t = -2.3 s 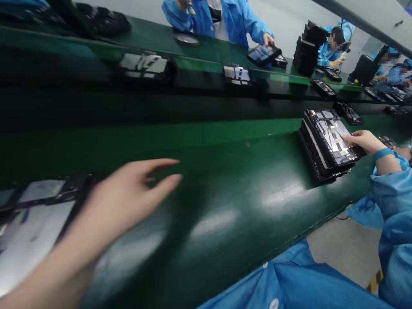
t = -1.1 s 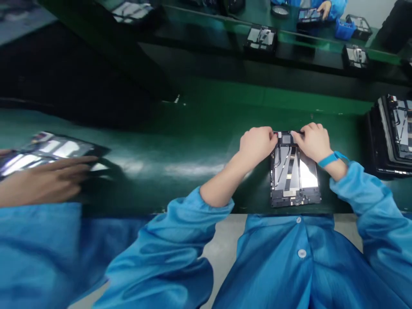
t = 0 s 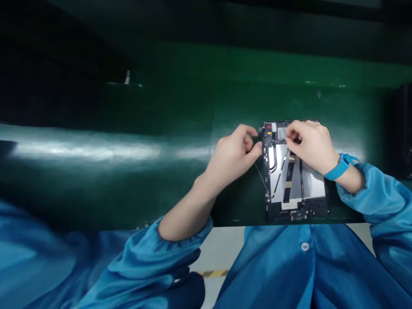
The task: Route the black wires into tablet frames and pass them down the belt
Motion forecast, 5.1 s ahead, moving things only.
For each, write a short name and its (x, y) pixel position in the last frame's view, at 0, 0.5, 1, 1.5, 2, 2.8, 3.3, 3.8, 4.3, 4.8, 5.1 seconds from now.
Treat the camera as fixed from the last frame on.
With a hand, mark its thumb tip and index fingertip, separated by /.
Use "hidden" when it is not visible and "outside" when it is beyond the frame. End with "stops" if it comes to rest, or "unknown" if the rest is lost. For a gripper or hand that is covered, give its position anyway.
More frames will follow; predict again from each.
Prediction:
left hand: (258, 147)/(255, 141) (269, 153)/(260, 145) (268, 150)/(260, 146) (268, 140)/(262, 147) (277, 146)/(272, 148) (282, 154)/(281, 151) (307, 140)/(306, 144) (307, 138)/(307, 143) (308, 137)/(311, 140) stops
right hand: (292, 139)/(285, 140) (292, 151)/(287, 147) (293, 152)/(286, 149) (295, 154)/(286, 149) (311, 137)/(306, 135) (319, 143)/(322, 140) (319, 144)/(326, 139) (319, 144)/(328, 139) (319, 143)/(331, 138) (314, 141)/(319, 129) (312, 141)/(321, 130)

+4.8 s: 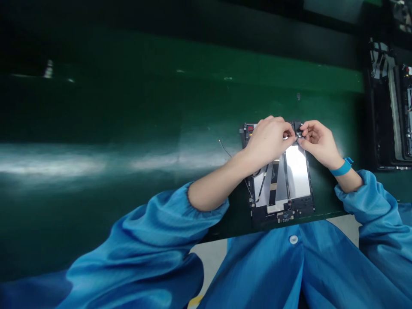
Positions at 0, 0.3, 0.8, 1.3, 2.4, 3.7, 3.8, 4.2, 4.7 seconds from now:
left hand: (291, 137)/(292, 141) (291, 137)/(292, 141) (251, 124)/(256, 116) (234, 185)/(245, 182) (252, 188)/(240, 165) (250, 169)/(238, 159) (249, 170)/(238, 159) (249, 158)/(235, 146) (259, 147)/(237, 145)
right hand: (297, 143)/(301, 131) (295, 143)/(303, 132) (305, 138)/(309, 128) (248, 187)/(243, 186) (254, 165)/(252, 174) (251, 151)/(245, 158) (251, 150)/(245, 157) (255, 140)/(247, 139) (258, 142)/(251, 140)

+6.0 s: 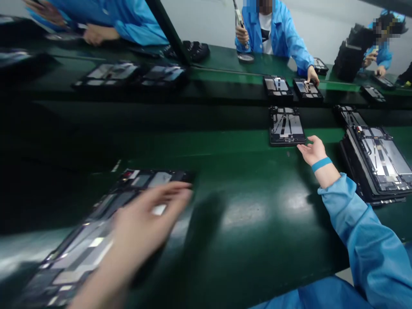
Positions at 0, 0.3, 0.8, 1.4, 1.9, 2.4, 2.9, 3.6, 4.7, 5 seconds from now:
open tablet frame: (286, 126) (280, 123) (271, 115) (279, 209) (286, 214) (285, 212) (283, 209) (284, 206) stops
right hand: (307, 138)/(306, 137) (302, 136)/(302, 135) (291, 121)/(290, 123) (315, 237)/(311, 228) (275, 166)/(284, 167) (280, 171)/(275, 171) (283, 191)/(282, 193) (281, 192)/(280, 195) (282, 193)/(280, 197) (286, 194)/(281, 196)

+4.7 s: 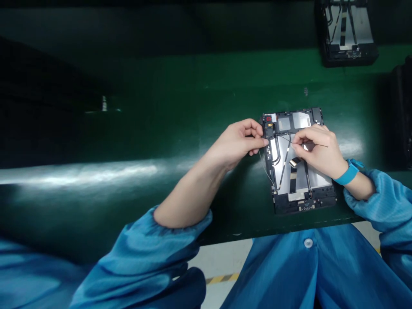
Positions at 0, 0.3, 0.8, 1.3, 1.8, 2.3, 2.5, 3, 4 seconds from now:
left hand: (269, 146)/(261, 136) (268, 141)/(265, 139) (267, 133)/(265, 138) (286, 146)/(284, 145) (287, 145)/(288, 144) (292, 147)/(295, 133) (305, 137)/(305, 133) (308, 129)/(308, 132) (309, 124)/(310, 126)
right hand: (296, 143)/(294, 148) (300, 146)/(294, 147) (300, 144)/(293, 144) (305, 130)/(295, 130) (318, 130)/(317, 126) (318, 133)/(318, 126) (319, 133)/(318, 125) (321, 132)/(321, 124) (314, 126)/(319, 116)

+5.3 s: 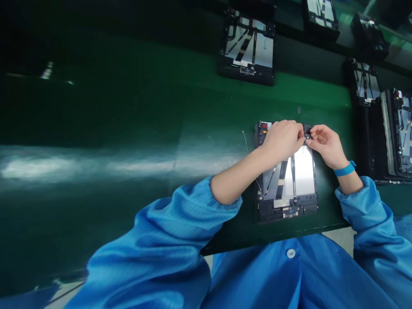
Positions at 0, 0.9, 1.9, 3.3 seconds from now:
left hand: (299, 137)/(299, 142) (242, 166)/(249, 165) (261, 187)/(255, 160) (260, 164)/(247, 152)
right hand: (303, 143)/(311, 133) (293, 153)/(293, 147) (263, 161)/(262, 167) (263, 140)/(259, 140)

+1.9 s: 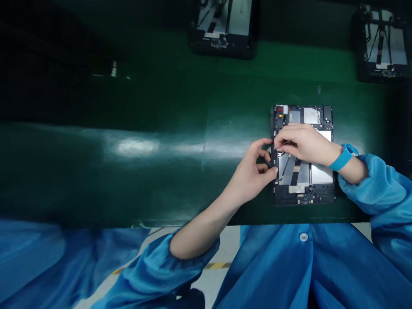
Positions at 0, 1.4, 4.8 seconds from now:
open tablet frame: (384, 44) (384, 44) (313, 21)
left hand: (277, 171)/(272, 144) (276, 148)/(264, 136) (285, 40)/(270, 37)
right hand: (279, 145)/(278, 151) (280, 124)/(275, 124) unknown

